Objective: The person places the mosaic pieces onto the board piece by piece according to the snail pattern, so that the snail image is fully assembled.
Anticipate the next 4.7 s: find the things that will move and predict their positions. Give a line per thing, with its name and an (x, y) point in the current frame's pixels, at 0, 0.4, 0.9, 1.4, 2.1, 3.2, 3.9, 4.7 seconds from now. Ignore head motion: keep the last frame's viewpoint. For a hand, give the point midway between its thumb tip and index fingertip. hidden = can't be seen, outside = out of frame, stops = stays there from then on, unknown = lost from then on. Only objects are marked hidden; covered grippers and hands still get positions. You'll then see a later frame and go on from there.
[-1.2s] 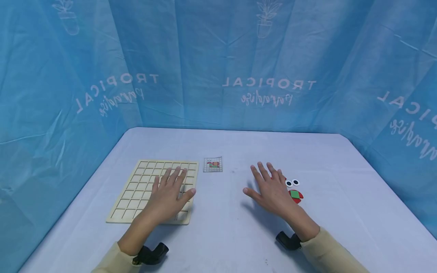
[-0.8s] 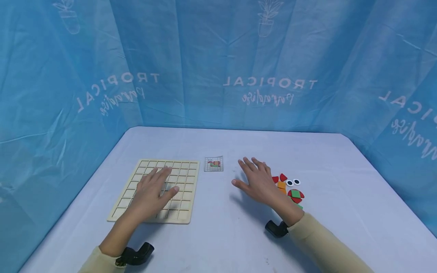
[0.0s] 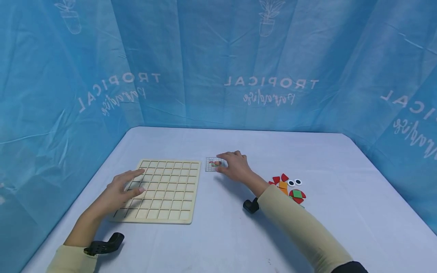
wooden grid board: (160, 190) (160, 190) (160, 190) (160, 190) (201, 193) (235, 193) stops
snail pattern card: (214, 164) (215, 164) (215, 163) (218, 164) (249, 165) (277, 166) stops
left hand: (141, 178) (133, 181) (129, 184) (129, 184) (166, 189) (200, 188) stops
right hand: (212, 161) (210, 162) (212, 162) (215, 164) (246, 166) (274, 165) (294, 174) (294, 192)

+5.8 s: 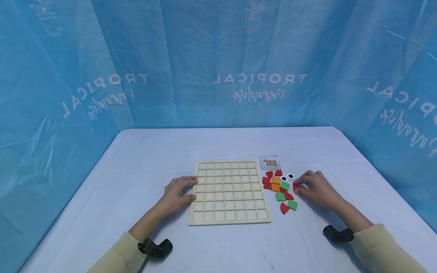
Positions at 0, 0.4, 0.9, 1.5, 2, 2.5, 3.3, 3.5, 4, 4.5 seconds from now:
red quarter-circle tile: (296, 187) (295, 184) (264, 173) (245, 175) stops
right hand: (288, 187) (287, 184) (256, 174) (238, 175) (238, 178) (243, 173) (265, 181) (261, 181) (257, 178) (262, 183)

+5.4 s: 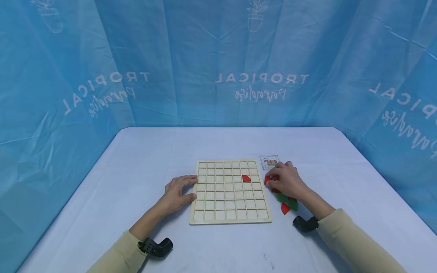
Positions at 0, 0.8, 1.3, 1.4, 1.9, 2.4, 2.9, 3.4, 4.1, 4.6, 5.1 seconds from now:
red quarter-circle tile: (267, 180) (247, 185) stops
orange square tile: (278, 181) (278, 181) (278, 181) (278, 181) (278, 181) (281, 182) (280, 180) (280, 180) (280, 180) (278, 177) (253, 173)
right hand: (260, 180) (240, 184) (241, 184) (244, 182) (276, 180) (279, 182) (275, 180) (276, 180) (275, 180) (272, 178) (247, 174)

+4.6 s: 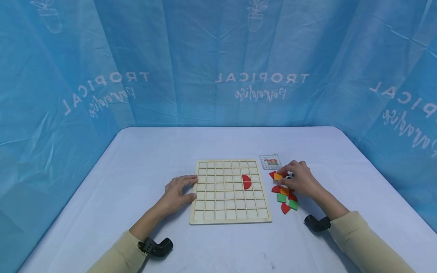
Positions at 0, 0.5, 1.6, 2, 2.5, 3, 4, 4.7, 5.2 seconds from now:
orange square tile: (278, 177) (253, 173) (238, 178) stops
orange square tile: (285, 191) (285, 191) (285, 191) (285, 191) (285, 191) (284, 191) (283, 188) (247, 181) (238, 183)
right hand: (272, 177) (247, 173) (232, 178) (235, 174) (262, 177) (278, 190) (277, 188) (243, 182) (233, 183)

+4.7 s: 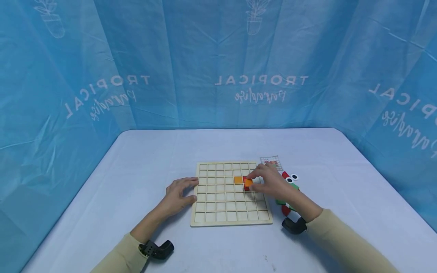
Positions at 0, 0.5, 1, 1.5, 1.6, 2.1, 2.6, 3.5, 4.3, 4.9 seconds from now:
orange square tile: (248, 183) (239, 185) stops
red quarter-circle tile: (276, 191) (276, 191) (276, 191) (276, 191) (276, 191) (276, 191) (276, 191) (276, 191) (277, 189) (260, 179)
right hand: (243, 183) (233, 185) (234, 186) (233, 187) (233, 187) (233, 187) (243, 178) (275, 185) (272, 189) (256, 180)

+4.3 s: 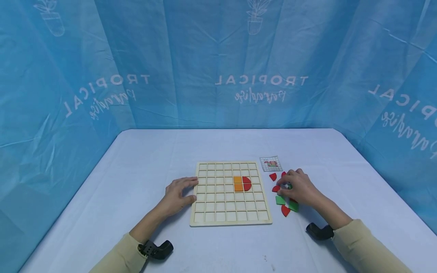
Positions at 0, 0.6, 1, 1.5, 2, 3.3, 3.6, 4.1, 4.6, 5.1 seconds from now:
red quarter-circle tile: (277, 189) (260, 179) (236, 175) (228, 178) stops
red quarter-circle tile: (285, 211) (285, 211) (285, 211) (285, 211) (285, 211) (285, 211) (285, 211) (283, 211) (282, 211) (257, 194)
right hand: (272, 189) (256, 180) (232, 175) (224, 178) (225, 180) (276, 197) (280, 211) (276, 214) (279, 212) (255, 196)

